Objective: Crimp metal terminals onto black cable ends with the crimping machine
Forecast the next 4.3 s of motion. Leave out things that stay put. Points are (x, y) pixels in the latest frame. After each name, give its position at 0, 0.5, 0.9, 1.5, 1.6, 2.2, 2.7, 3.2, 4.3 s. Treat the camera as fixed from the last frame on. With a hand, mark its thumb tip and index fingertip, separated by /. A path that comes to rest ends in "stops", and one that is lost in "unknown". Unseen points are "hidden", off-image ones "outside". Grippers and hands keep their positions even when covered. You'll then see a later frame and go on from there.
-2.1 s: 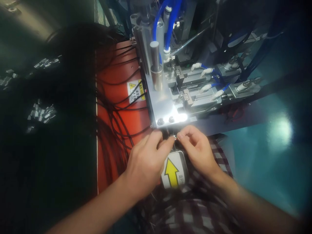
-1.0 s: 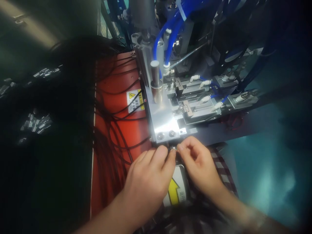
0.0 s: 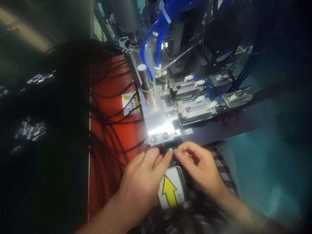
right hand: (176, 153)/(178, 159) (175, 153)/(179, 161) (175, 153)/(179, 160) (177, 151)/(178, 157) (177, 152)/(178, 158) (175, 150)/(178, 156) (174, 150)/(179, 158) (174, 147)/(176, 155) (177, 142)/(180, 154)

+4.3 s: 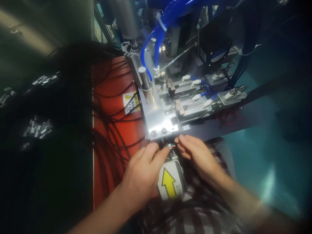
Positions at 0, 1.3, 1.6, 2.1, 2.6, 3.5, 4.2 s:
black cable: (167, 146) (166, 147) (166, 147) (165, 147) (165, 148) (138, 160) (135, 159)
left hand: (161, 159)/(169, 147) (153, 157)/(164, 151) (153, 157)/(164, 151) (153, 158)/(164, 151) (153, 158)/(165, 151) (120, 167)/(133, 161) (119, 175)/(133, 162)
right hand: (175, 137)/(178, 148) (176, 136)/(178, 150) (174, 140)/(175, 150) (175, 139)/(176, 150) (172, 141)/(177, 150) (171, 143)/(178, 152) (184, 143)/(185, 153)

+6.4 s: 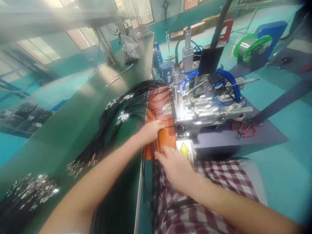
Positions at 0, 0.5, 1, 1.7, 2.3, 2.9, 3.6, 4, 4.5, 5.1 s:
black cable: hidden hidden hidden hidden (157, 126) (162, 128) (178, 141) (183, 136) stops
left hand: (157, 130)/(164, 131) (165, 131)/(165, 125) unknown
right hand: (168, 161)/(159, 157) (169, 157)/(164, 158) (178, 174)/(172, 180) (187, 181)/(181, 190) (171, 158)/(169, 155) (189, 156)/(181, 159) (197, 145)/(196, 145) (189, 144)/(188, 138) (190, 134)/(191, 136) (189, 135)/(190, 139)

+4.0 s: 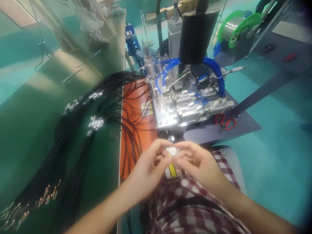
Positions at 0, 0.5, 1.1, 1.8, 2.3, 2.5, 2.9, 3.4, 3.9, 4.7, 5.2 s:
black cable: (167, 149) (170, 144) (168, 144) (170, 144) (170, 144) (170, 145) (170, 143) (170, 144) (173, 148) (173, 149) (173, 151)
left hand: (174, 158)/(177, 150) (174, 147)/(173, 150) (171, 142)/(171, 144) (170, 143)/(168, 149) (172, 143)/(168, 149) (172, 143)/(169, 149) (171, 143)/(168, 147) (170, 143)/(168, 147) (175, 149)/(173, 154) (174, 149)/(171, 156) (174, 150)/(171, 158)
right hand: (175, 160)/(173, 150) (175, 144)/(177, 147) (174, 145)/(176, 150) (178, 144)/(176, 145) (177, 142)/(174, 143) (177, 141)/(175, 146) (178, 145)/(173, 145) (178, 146)/(173, 147) (173, 145)/(179, 151) (172, 145)/(176, 156) (172, 143)/(176, 154)

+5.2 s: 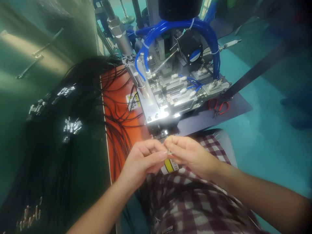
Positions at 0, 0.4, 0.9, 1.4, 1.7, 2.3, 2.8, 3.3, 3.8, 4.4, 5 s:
black cable: (167, 152) (167, 148) (167, 146) (161, 142) (157, 139) (158, 140) (159, 143) (162, 143) stops
left hand: (168, 152)/(165, 160) (172, 150)/(169, 157) (168, 146)/(166, 152) (161, 146)/(162, 147) (158, 138)/(155, 145) (158, 140)/(154, 149) (160, 142)/(156, 148) (161, 142)/(158, 148) (161, 143)/(158, 149) (164, 143)/(162, 151) (164, 142)/(161, 149)
right hand: (164, 144)/(171, 154) (168, 144)/(174, 150) (169, 138)/(172, 144) (166, 140)/(166, 147) (164, 135)/(164, 142) (162, 138)/(163, 144) (166, 145)/(165, 150) (168, 142)/(168, 144) (165, 148)/(167, 154) (168, 141)/(169, 147) (165, 138)/(168, 145)

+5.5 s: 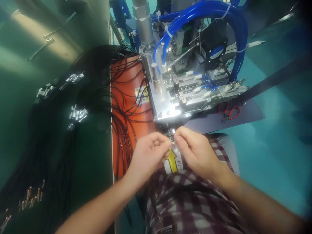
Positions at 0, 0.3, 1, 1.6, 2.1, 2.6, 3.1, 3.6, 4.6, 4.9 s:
black cable: (172, 143) (173, 144) (170, 130) stops
left hand: (174, 141)/(170, 149) (175, 143)/(170, 150) (164, 137)/(171, 132) (165, 136)/(171, 131) (164, 137)/(171, 130) stops
right hand: (176, 137)/(179, 148) (176, 139)/(179, 149) (177, 126)/(180, 134) (177, 127)/(178, 134) stops

